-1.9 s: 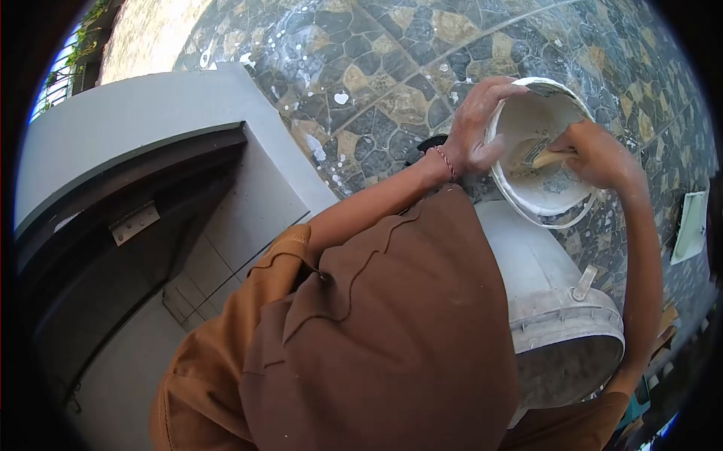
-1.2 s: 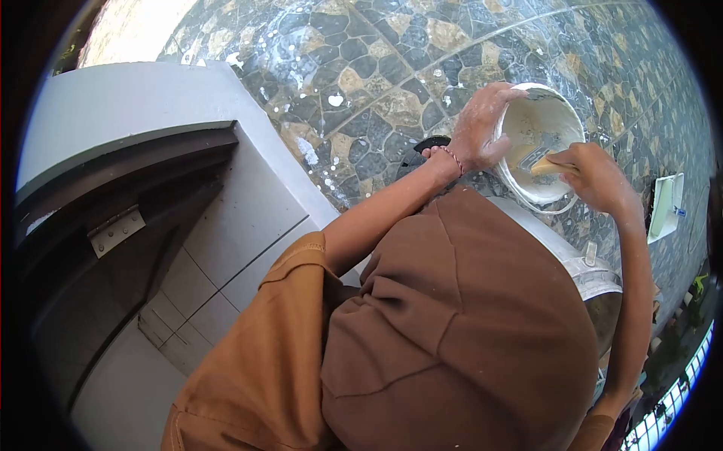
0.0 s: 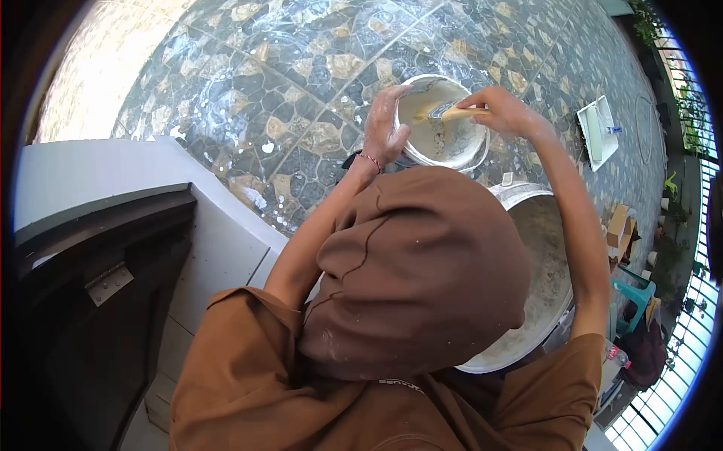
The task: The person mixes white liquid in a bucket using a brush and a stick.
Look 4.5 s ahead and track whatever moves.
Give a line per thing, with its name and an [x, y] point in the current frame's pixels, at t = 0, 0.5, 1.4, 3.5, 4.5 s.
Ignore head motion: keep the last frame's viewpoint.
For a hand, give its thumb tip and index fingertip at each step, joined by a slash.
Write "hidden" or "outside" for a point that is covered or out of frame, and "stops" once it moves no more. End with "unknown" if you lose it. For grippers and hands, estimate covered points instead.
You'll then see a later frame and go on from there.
small white paint bucket: [441, 122] [440, 124] [439, 124] [432, 115] [491, 93]
wooden-handled paintbrush: [446, 113] [456, 117] [465, 127] [464, 126] [528, 89]
left hand: [403, 126]/[408, 89] [405, 126]/[407, 89] [408, 128]/[409, 89] [494, 268]/[463, 211] [459, 33]/[449, 34]
right hand: [473, 119]/[462, 106] [486, 123]/[475, 108] [494, 134]/[486, 115] [480, 123]/[468, 114] [542, 103]/[534, 82]

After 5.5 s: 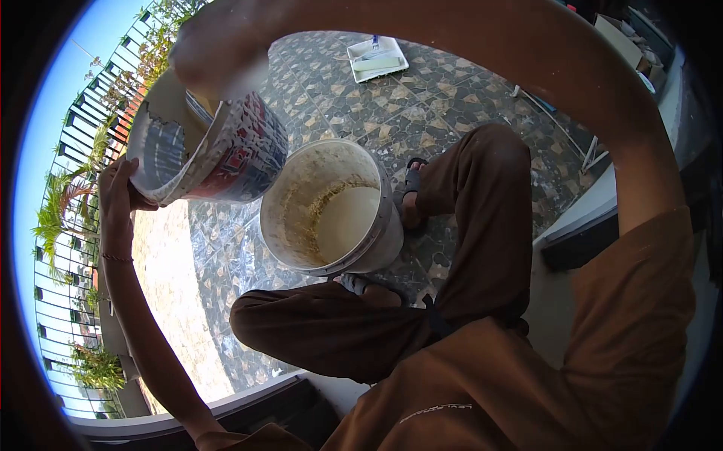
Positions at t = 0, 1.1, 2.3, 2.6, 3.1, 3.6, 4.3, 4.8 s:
small white paint bucket: [209, 141] [369, 67] [437, 185] [430, 189] stops
wooden-handled paintbrush: [200, 108] [373, 25] [438, 178] [430, 186] [416, 197] [422, 207] [412, 180] [412, 180]
left hand: [131, 155]/[144, 163] [291, 38]/[290, 60] [411, 174]/[412, 171] [404, 176]/[406, 169] [399, 176]/[402, 170] [401, 175]/[400, 172] stops
right hand: [207, 75]/[194, 81] [399, 7]/outside [451, 172]/[450, 172] [446, 192]/[441, 193] [429, 196]/[427, 199] [433, 198]/[430, 200] [423, 187]/[421, 188] [427, 187]/[425, 189]

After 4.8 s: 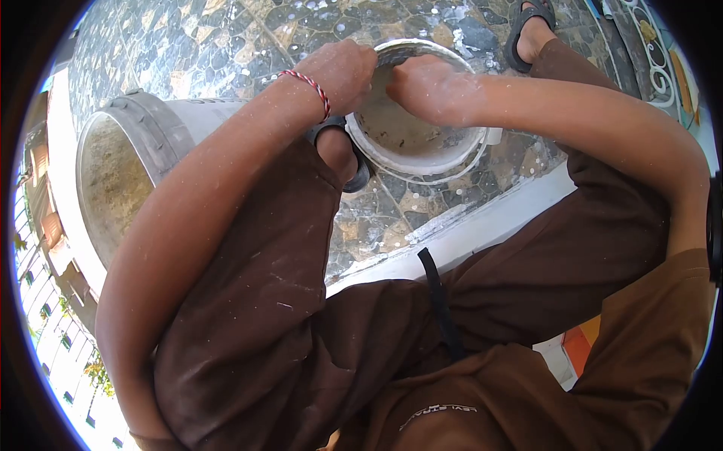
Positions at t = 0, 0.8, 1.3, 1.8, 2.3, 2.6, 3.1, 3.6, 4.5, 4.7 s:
wooden-handled paintbrush: [384, 79] hidden hidden hidden [409, 129] hidden hidden hidden [434, 138] [434, 138]
left hand: [359, 82]/[353, 73] [359, 70]/[365, 37] [358, 68]/[360, 49] [358, 73]/[356, 60] [358, 80]/[356, 66] [359, 78]/[357, 66] [358, 74]/[359, 61] [358, 81]/[353, 69] [356, 70]/[355, 54] [356, 70]/[357, 60]
right hand: [416, 100]/[409, 98] [408, 105]/[401, 99] [403, 98]/[402, 94] [415, 99]/[411, 96] [419, 116]/[415, 116] [403, 101]/[399, 96] [414, 107]/[412, 106] [420, 113]/[415, 112] [408, 122]/[409, 109] [413, 116]/[398, 99]

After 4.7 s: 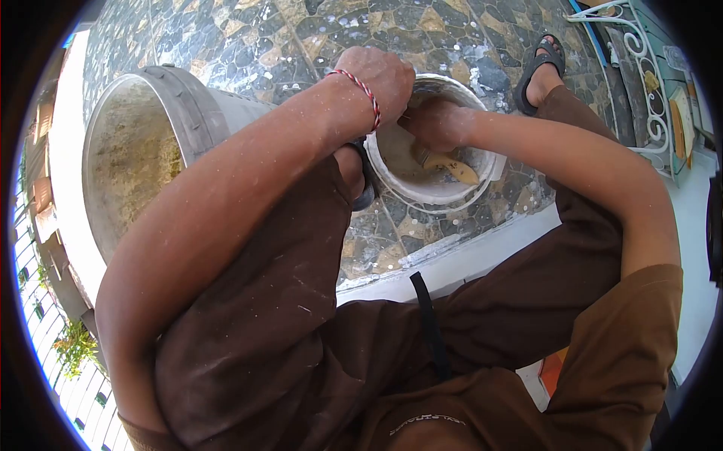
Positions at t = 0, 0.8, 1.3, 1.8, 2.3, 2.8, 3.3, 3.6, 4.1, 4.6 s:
right hand: [425, 145]/[413, 127] [427, 146]/[409, 132] [420, 146]/[415, 137] [414, 139]/[409, 132] [409, 134]/[404, 129] [402, 132]/[393, 128] [401, 138]/[391, 131] [395, 137]/[388, 130] [407, 135]/[397, 126] [407, 128]/[401, 124]

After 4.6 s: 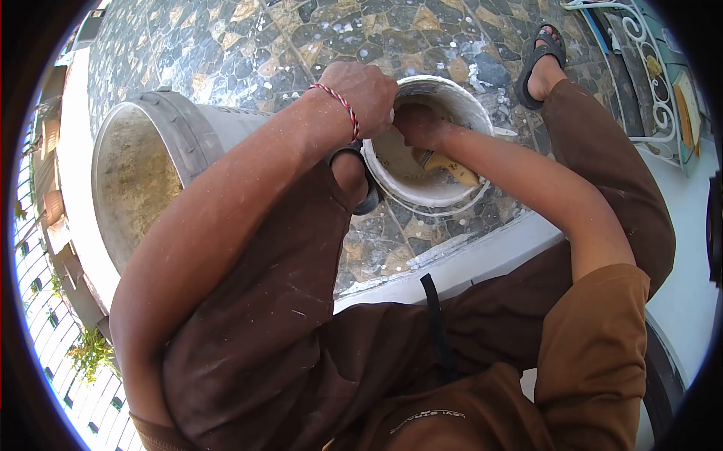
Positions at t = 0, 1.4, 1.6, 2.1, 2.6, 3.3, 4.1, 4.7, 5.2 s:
small white paint lump: hidden [417, 138] [426, 163] [422, 158] [422, 156] [440, 150] [441, 147] [431, 155] [449, 151]
left hand: [387, 111]/[371, 98] [383, 106]/[372, 90] [373, 110]/[359, 95] [376, 107]/[363, 97] [378, 106]/[362, 98] [378, 112]/[362, 101] [378, 111]/[362, 101] [382, 112]/[364, 100] [384, 107]/[371, 89]
right hand: [407, 130]/[402, 126] [419, 149]/[415, 144] [435, 167]/[429, 151] [426, 164]/[421, 153] [426, 158]/[420, 154] [446, 152]/[433, 140] [452, 149]/[435, 137] [437, 162]/[433, 148] [464, 141]/[442, 140]

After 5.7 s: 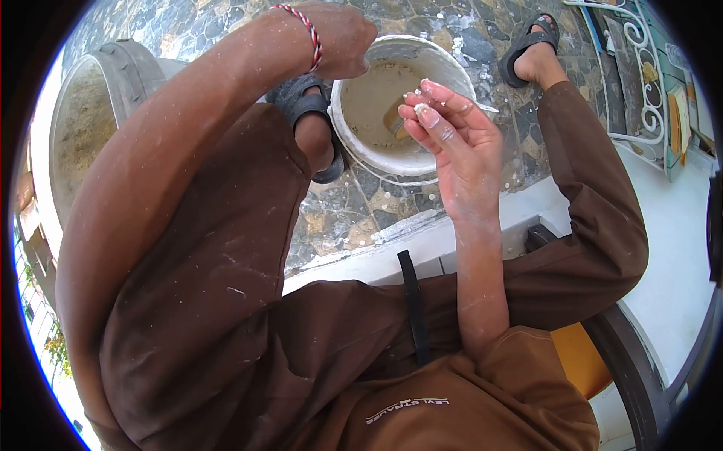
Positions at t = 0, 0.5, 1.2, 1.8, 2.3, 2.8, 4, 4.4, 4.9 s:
wooden-handled paintbrush: [398, 120] [398, 120] [398, 120] [398, 120] [398, 120] [398, 120] [394, 87] [383, 129] [393, 139]
left hand: [360, 63]/[346, 45] [357, 67]/[343, 52] [355, 68]/[340, 53] [353, 66]/[333, 54] [362, 61]/[344, 43] [343, 55]/[332, 27] [281, 81]/[275, 39] [278, 79]/[272, 39] [275, 78]/[276, 37]
right hand: [430, 110]/[424, 85] [438, 110]/[441, 96] [438, 115]/[430, 88] [419, 122]/[402, 102] [405, 133]/[402, 112] [413, 135]/[421, 135] [418, 109]/[407, 99] [404, 127]/[403, 123] [410, 132]/[410, 122]

